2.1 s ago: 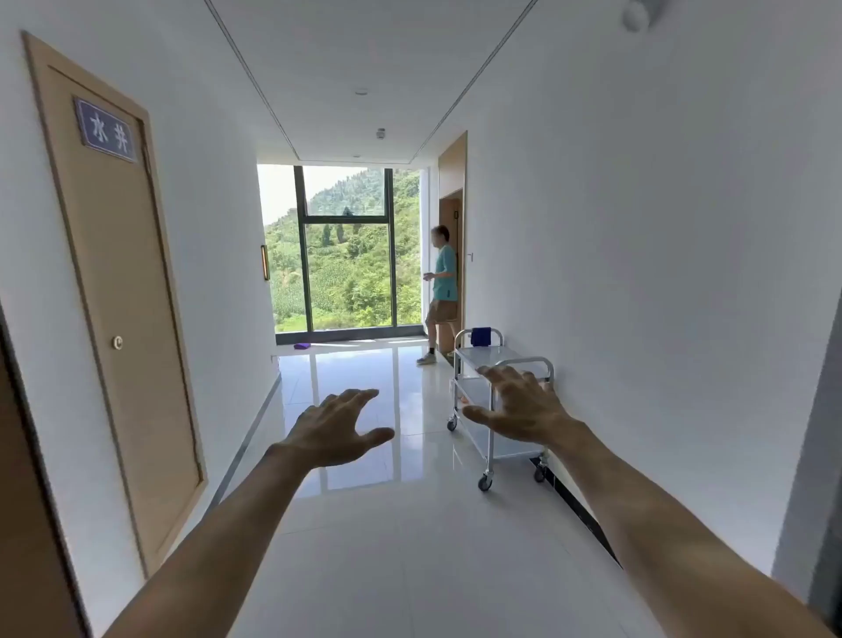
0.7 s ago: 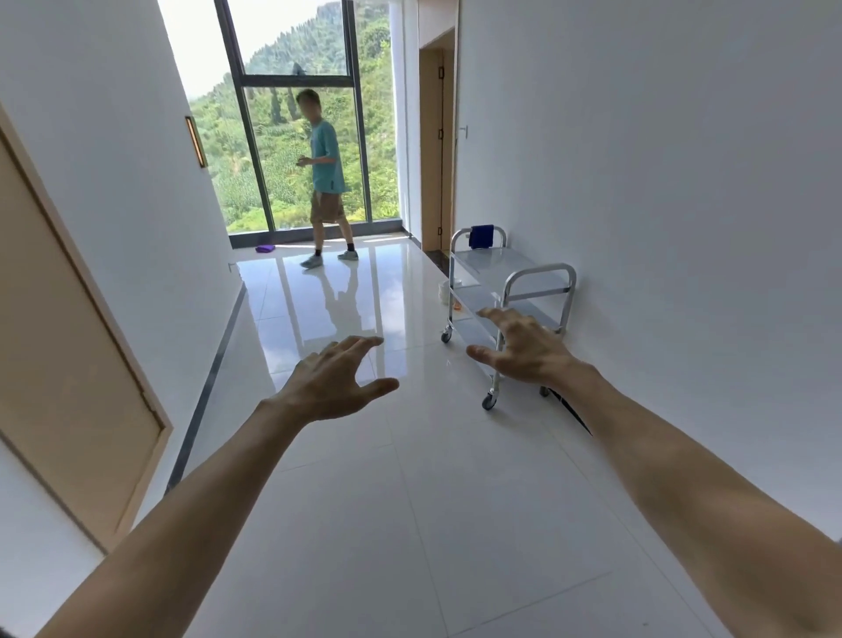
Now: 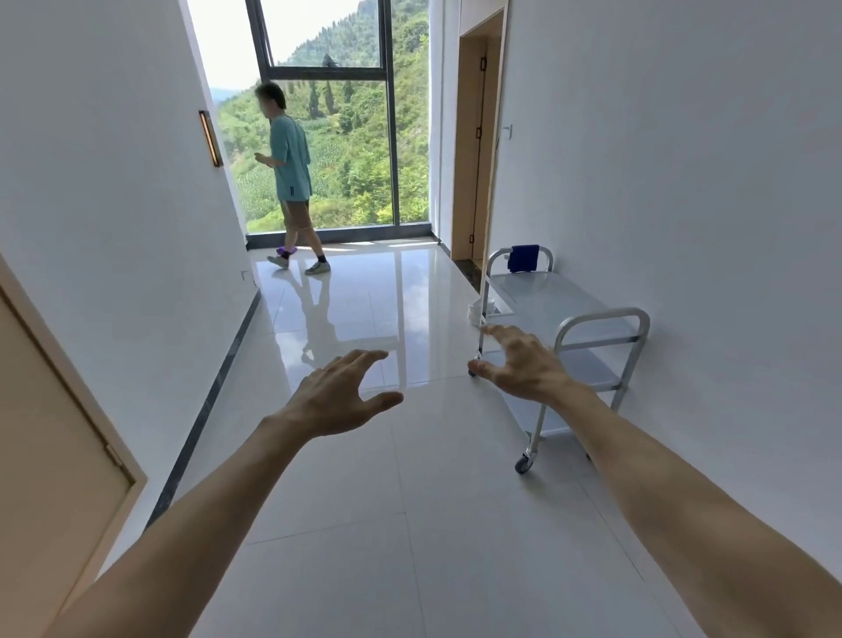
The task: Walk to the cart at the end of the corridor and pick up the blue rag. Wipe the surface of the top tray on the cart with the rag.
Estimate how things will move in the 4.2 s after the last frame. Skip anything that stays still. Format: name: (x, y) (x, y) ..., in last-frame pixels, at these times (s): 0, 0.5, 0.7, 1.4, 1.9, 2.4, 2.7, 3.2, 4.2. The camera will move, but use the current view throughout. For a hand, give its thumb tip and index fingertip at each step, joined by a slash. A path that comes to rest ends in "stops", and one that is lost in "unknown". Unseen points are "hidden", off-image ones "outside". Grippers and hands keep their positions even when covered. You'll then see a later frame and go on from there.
blue rag: (524, 258) (524, 258) (524, 258) (524, 258) (524, 258) (524, 258) (524, 258) (525, 257) (518, 238)
left hand: (399, 393)/(385, 348) (394, 293)/(390, 270) (403, 276)/(401, 258) (443, 240)/(439, 233) (452, 233)/(449, 228) (478, 227)/(480, 225) (489, 225)/(490, 226) (509, 235)/(510, 238) (512, 217)/(514, 219)
right hand: (470, 363)/(484, 325) (439, 284)/(452, 264) (446, 268)/(458, 253) (470, 239)/(478, 231) (476, 233)/(483, 228) (500, 229)/(509, 227) (514, 229)/(521, 229) (536, 239)/(536, 243) (527, 217)/(526, 217)

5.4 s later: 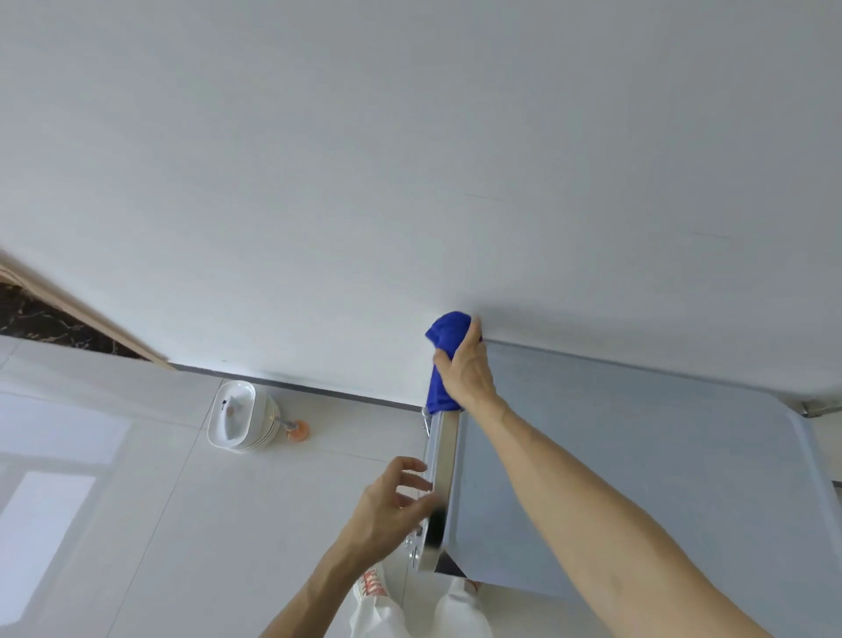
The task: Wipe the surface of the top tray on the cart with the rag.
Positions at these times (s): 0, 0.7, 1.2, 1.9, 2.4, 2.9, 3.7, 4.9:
blue rag: (447, 358) (448, 374) (439, 420) (429, 480) (417, 543) (416, 507) (489, 517) (466, 533)
left hand: (441, 495)/(428, 471) (441, 504)/(434, 484) (440, 507)/(434, 497) (400, 455)/(402, 452) (448, 478)/(446, 437) (447, 479)/(444, 439) (466, 461)/(482, 436) (449, 457)/(472, 458)
right hand: (444, 347)/(476, 318) (440, 358)/(447, 330) (428, 405)/(441, 368) (417, 484)/(470, 430) (404, 582)/(436, 532) (406, 551)/(451, 496) (500, 548)/(511, 501) (452, 541)/(442, 505)

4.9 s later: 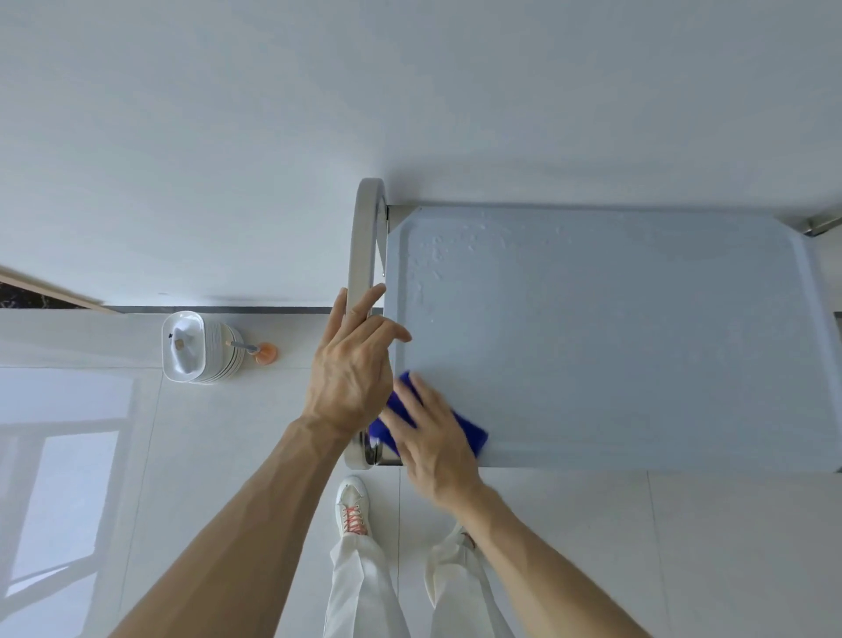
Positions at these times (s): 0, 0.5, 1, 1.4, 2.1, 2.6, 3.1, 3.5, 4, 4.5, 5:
blue rag: (424, 421) (508, 340) (586, 371) (452, 412) (643, 415) (649, 318) (690, 361) (611, 391) (643, 323) (747, 412) (754, 409)
left hand: (359, 337)/(395, 335) (358, 337)/(394, 338) (361, 337)/(396, 338) (357, 338)/(394, 340) (510, 386)/(520, 356) (532, 382)/(526, 351) (531, 378)/(526, 348) (530, 378)/(525, 348) (531, 377)/(525, 349) (535, 379)/(530, 350) (657, 392)/(649, 363)
right hand: (395, 431)/(381, 396) (488, 328)/(497, 305) (567, 356)/(564, 335) (428, 415)/(423, 384) (625, 399)/(635, 377) (630, 299)/(637, 277) (665, 349)/(661, 325) (583, 391)/(579, 360) (614, 313)/(622, 291) (722, 393)/(728, 370) (722, 393)/(734, 368)

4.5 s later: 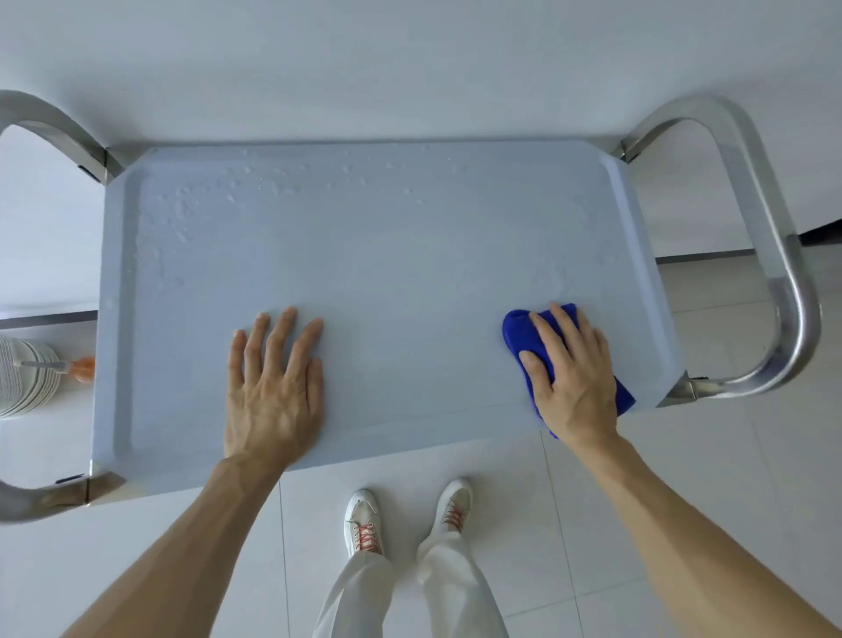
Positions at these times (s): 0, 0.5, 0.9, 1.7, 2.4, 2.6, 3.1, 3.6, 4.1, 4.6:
blue rag: (559, 364) (562, 360) (579, 319) (594, 272) (599, 267) (524, 321) (604, 272) (649, 355) (529, 323) (535, 346)
left hand: (309, 360)/(307, 324) (458, 355)/(454, 322) stops
right hand: (532, 346)/(542, 319) (533, 346)/(546, 316) (553, 308)/(555, 281) (568, 254)/(571, 234) (573, 243)/(581, 226) (500, 312)/(502, 285) (583, 245)/(593, 231) (622, 336)/(629, 311) (508, 316)/(507, 286) (615, 330)/(611, 304)

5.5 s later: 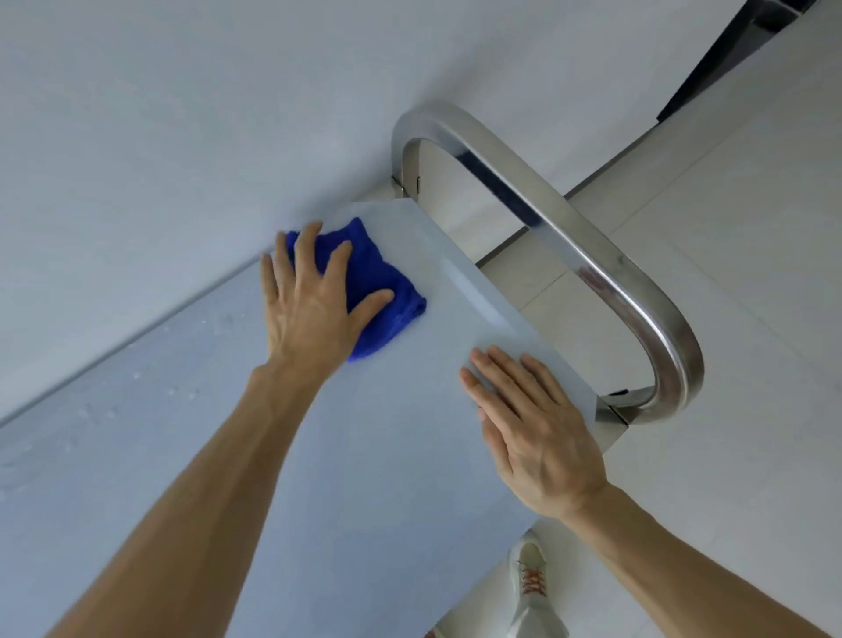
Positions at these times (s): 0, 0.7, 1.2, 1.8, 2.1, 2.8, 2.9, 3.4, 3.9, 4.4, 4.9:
blue rag: (354, 287) (360, 232) (228, 325) (357, 320) (101, 415) (98, 423) outside (198, 425) outside outside outside
left hand: (382, 292)/(339, 252) (404, 231)/(380, 192) (251, 327)/(239, 287) (386, 329)/(380, 286) (122, 417)/(104, 375) (117, 426)/(101, 385) (12, 490)/outside (235, 422)/(206, 380) outside outside outside
right hand: (488, 405)/(471, 367) (489, 406)/(472, 368) (486, 405)/(468, 369) (453, 419)/(465, 374) (434, 420)/(470, 372) (436, 415)/(474, 369) (435, 415)/(473, 368) (437, 418)/(472, 371) (432, 427)/(465, 382) (209, 557)/(198, 497) (204, 555)/(194, 494)

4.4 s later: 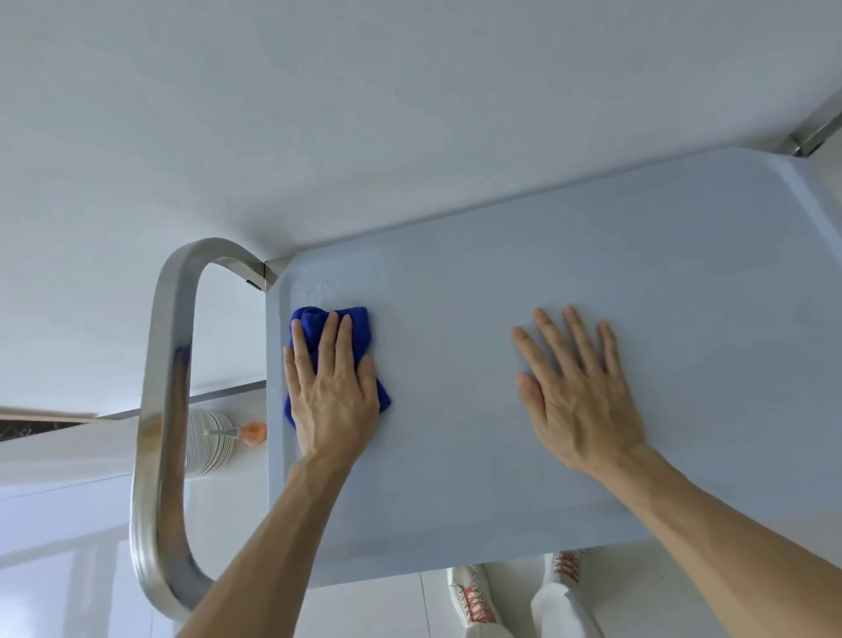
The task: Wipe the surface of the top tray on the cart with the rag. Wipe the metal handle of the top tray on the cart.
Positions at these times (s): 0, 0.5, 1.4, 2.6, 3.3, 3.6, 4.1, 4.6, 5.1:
blue rag: (333, 363) (376, 266) (323, 392) (434, 478) (702, 533) outside outside outside outside
left hand: (357, 358)/(336, 323) (393, 275)/(396, 241) (342, 399)/(337, 361) (376, 491)/(401, 465) (462, 532)/(496, 522) (808, 465)/outside outside outside outside
right hand: (529, 373)/(528, 329) (527, 369)/(528, 325) (526, 371)/(527, 329) (442, 458)/(454, 402) (693, 539)/(704, 452) outside outside outside outside

